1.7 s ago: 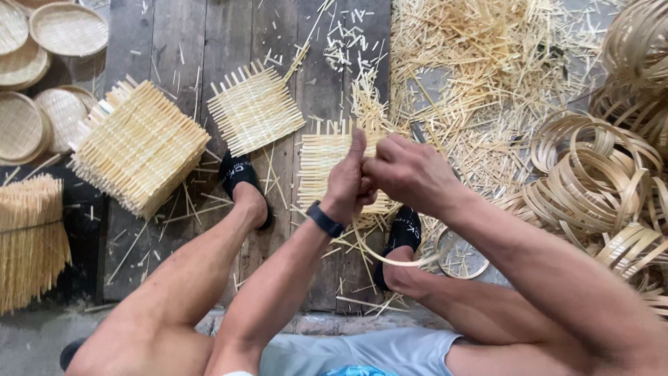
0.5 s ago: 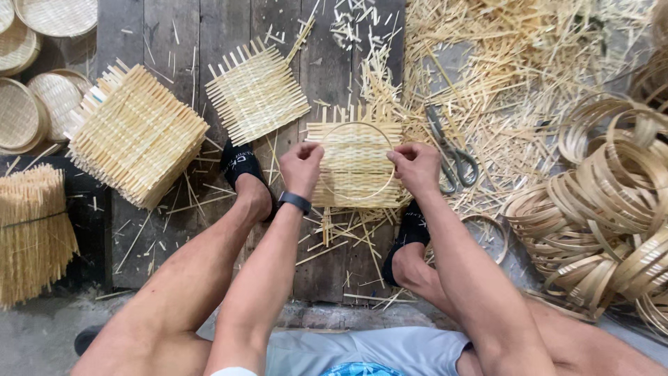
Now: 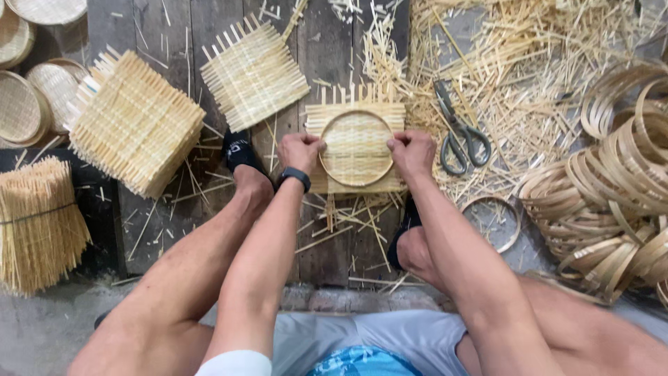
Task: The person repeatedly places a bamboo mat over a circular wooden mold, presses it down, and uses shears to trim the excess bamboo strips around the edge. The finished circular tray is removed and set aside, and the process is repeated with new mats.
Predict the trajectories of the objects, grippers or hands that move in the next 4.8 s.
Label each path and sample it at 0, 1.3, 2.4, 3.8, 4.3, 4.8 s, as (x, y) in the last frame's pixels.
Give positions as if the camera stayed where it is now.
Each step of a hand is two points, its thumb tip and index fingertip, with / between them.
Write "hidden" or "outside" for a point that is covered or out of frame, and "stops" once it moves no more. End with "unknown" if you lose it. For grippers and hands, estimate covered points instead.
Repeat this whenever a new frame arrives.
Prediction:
metal shears: (457, 131) (457, 131) (457, 131) (438, 182) (448, 142) (422, 173)
woven bamboo mat: (356, 146) (334, 174) (322, 179) (355, 156) (336, 131) (344, 135)
thin bamboo hoop: (356, 148) (339, 177) (329, 179) hidden hidden hidden
left hand: (324, 140)/(318, 136) (310, 157)/(305, 149) (329, 139)/(330, 139) (343, 183)/(315, 141) (341, 179)/(311, 143) (330, 181)/(334, 140)
right hand: (392, 140)/(396, 134) (356, 178)/(365, 150) (334, 146)/(343, 139) (443, 214)/(446, 204) (432, 148)/(439, 154) (388, 188)/(390, 188)

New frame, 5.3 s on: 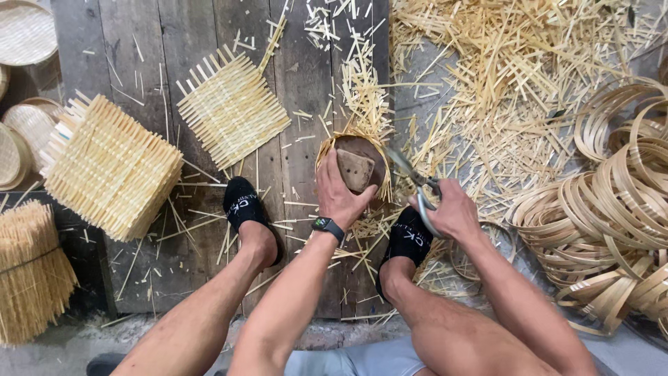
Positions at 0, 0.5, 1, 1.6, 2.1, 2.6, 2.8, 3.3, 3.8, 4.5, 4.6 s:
metal shears: (417, 183) (416, 167) (410, 164) (416, 164) (425, 165) (418, 163) (411, 164) (419, 165) (423, 162) (417, 167) (425, 159)
round wooden mold: (356, 168) (367, 171) (368, 177) (369, 173) (363, 173) (361, 172) (364, 173) (360, 171) (362, 173) (361, 181) (361, 181)
woven bamboo mat: (360, 136) (361, 137) (361, 144) (348, 149) (341, 150) (328, 155) (338, 145) (347, 137) hidden hidden hidden
left hand: (371, 189)/(334, 149) (374, 195)/(350, 147) (370, 207)/(371, 152) (373, 197)/(355, 152) (380, 196)/(361, 155) (379, 189)/(340, 150) (374, 194)/(351, 149) (369, 196)/(345, 147) (361, 196)/(355, 149) (359, 204)/(376, 168) (356, 206)/(376, 171)
right hand: (409, 200)/(436, 191) (425, 176)/(442, 168) (430, 174)/(439, 170) (442, 175)/(448, 171) (436, 173)/(451, 168) (427, 174)/(444, 166) (424, 175)/(443, 169) (431, 173)/(442, 171) (427, 180)/(448, 170) (429, 178)/(441, 175) (430, 176)/(448, 173)

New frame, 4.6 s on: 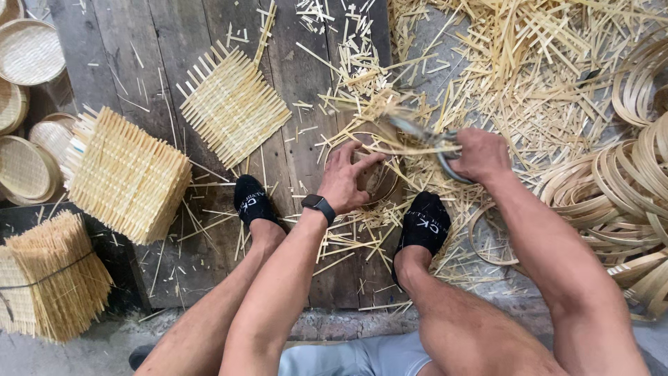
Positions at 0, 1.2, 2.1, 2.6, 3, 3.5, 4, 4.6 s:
metal shears: (433, 140) (476, 129) stops
round wooden mold: (365, 169) (375, 181) (367, 164) (376, 164) (386, 162) (434, 167) (384, 167) (354, 167)
woven bamboo mat: hidden hidden hidden (355, 151) (369, 145) (336, 158) outside outside
woven bamboo mat: (236, 107) (236, 107) (236, 107) (236, 107) (236, 107) (236, 107) (236, 107) (230, 92)
thin bamboo hoop: hidden hidden hidden (358, 152) (372, 143) (340, 158) hidden hidden
left hand: (362, 195)/(380, 157) (371, 140)/(364, 137) (354, 192)/(355, 191) (346, 186)/(343, 172) (357, 153)/(361, 146) (315, 151)/(310, 140) (368, 152)/(364, 154) (259, 135)/(245, 118)
right hand: (442, 156)/(462, 151) (396, 162)/(401, 163) (398, 183)/(395, 186) (389, 183)/(416, 151) (377, 190)/(401, 155) (439, 191)/(440, 167) (419, 167)/(397, 153) (382, 169)/(376, 172)

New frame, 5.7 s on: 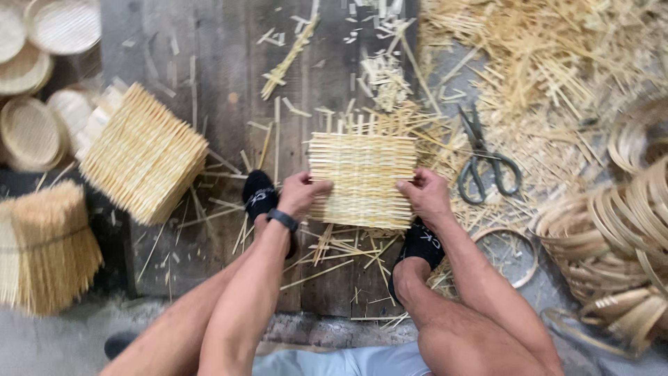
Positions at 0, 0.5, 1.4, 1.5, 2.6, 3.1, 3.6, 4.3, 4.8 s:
thin bamboo hoop: (504, 259) (502, 266) (558, 163) (570, 143) (557, 172) stops
thin bamboo hoop: hidden hidden hidden hidden (435, 280) (386, 150) (383, 196) (371, 173) (368, 173)
left hand: (331, 183)/(327, 177) (323, 191)/(300, 172) (350, 195)/(340, 175) (346, 195)/(337, 176) (391, 139)/(408, 205) (303, 140)/(332, 144) (340, 137)/(329, 162) (337, 164)/(334, 157) (336, 164)/(329, 157)
right hand: (399, 184)/(402, 176) (501, 244)/(503, 233) (591, 152)/(597, 158) (594, 140)/(592, 156) (409, 218)/(415, 206) (481, 132)/(441, 145) (428, 148)/(425, 187) (408, 167)/(413, 163) (405, 167)/(409, 163)

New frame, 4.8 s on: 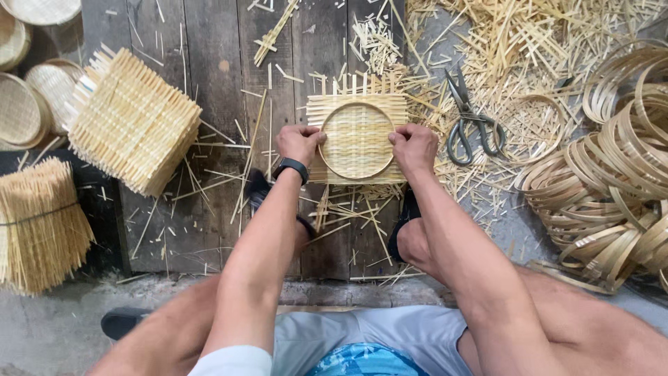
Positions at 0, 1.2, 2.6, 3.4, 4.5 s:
metal shears: (468, 118) (468, 118) (468, 118) (461, 137) (420, 134)
woven bamboo mat: (357, 138) (385, 127) (369, 144) (389, 107) (364, 99)
left hand: (326, 131)/(318, 125) (344, 118)/(345, 108) (356, 132)/(347, 101) (368, 153)/(336, 109) (373, 158)/(345, 116)
right hand: (392, 133)/(396, 129) (336, 192)/(342, 135) (441, 124)/(445, 127) (454, 160)/(461, 153) (427, 144)/(446, 139)

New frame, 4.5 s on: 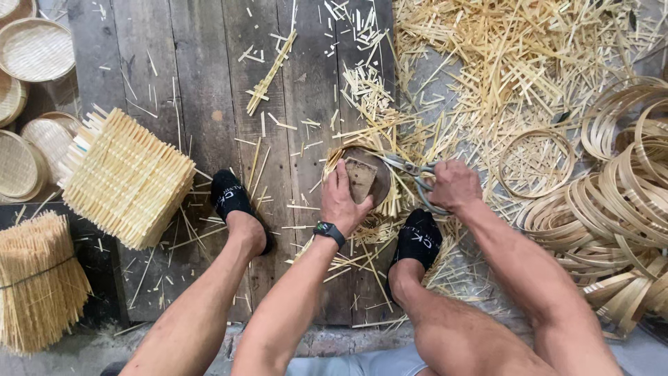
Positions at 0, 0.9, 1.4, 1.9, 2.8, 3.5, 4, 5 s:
metal shears: (415, 172) (416, 170) (415, 168) (410, 166) (414, 172) (416, 177) (427, 175) (459, 150)
round wooden mold: (360, 179) (348, 179) (361, 181) (354, 180) (356, 182) (359, 184) (357, 185) (363, 194)
woven bamboo mat: (355, 147) (349, 148) (332, 161) (336, 154) (340, 146) (327, 167) hidden hidden
left hand: (369, 199)/(338, 159) (369, 195)/(329, 160) (366, 204)/(353, 160) (371, 194)/(337, 159) (355, 210)/(355, 167) (367, 206)/(359, 162) (367, 211)/(355, 161) (362, 155)/(357, 151)
right hand: (423, 181)/(443, 175) (426, 169)/(437, 171) (422, 177)/(442, 169) (417, 182)/(441, 169) (421, 179)/(438, 182) (417, 175)/(436, 173) (427, 172)/(446, 178) (400, 186)/(408, 173)

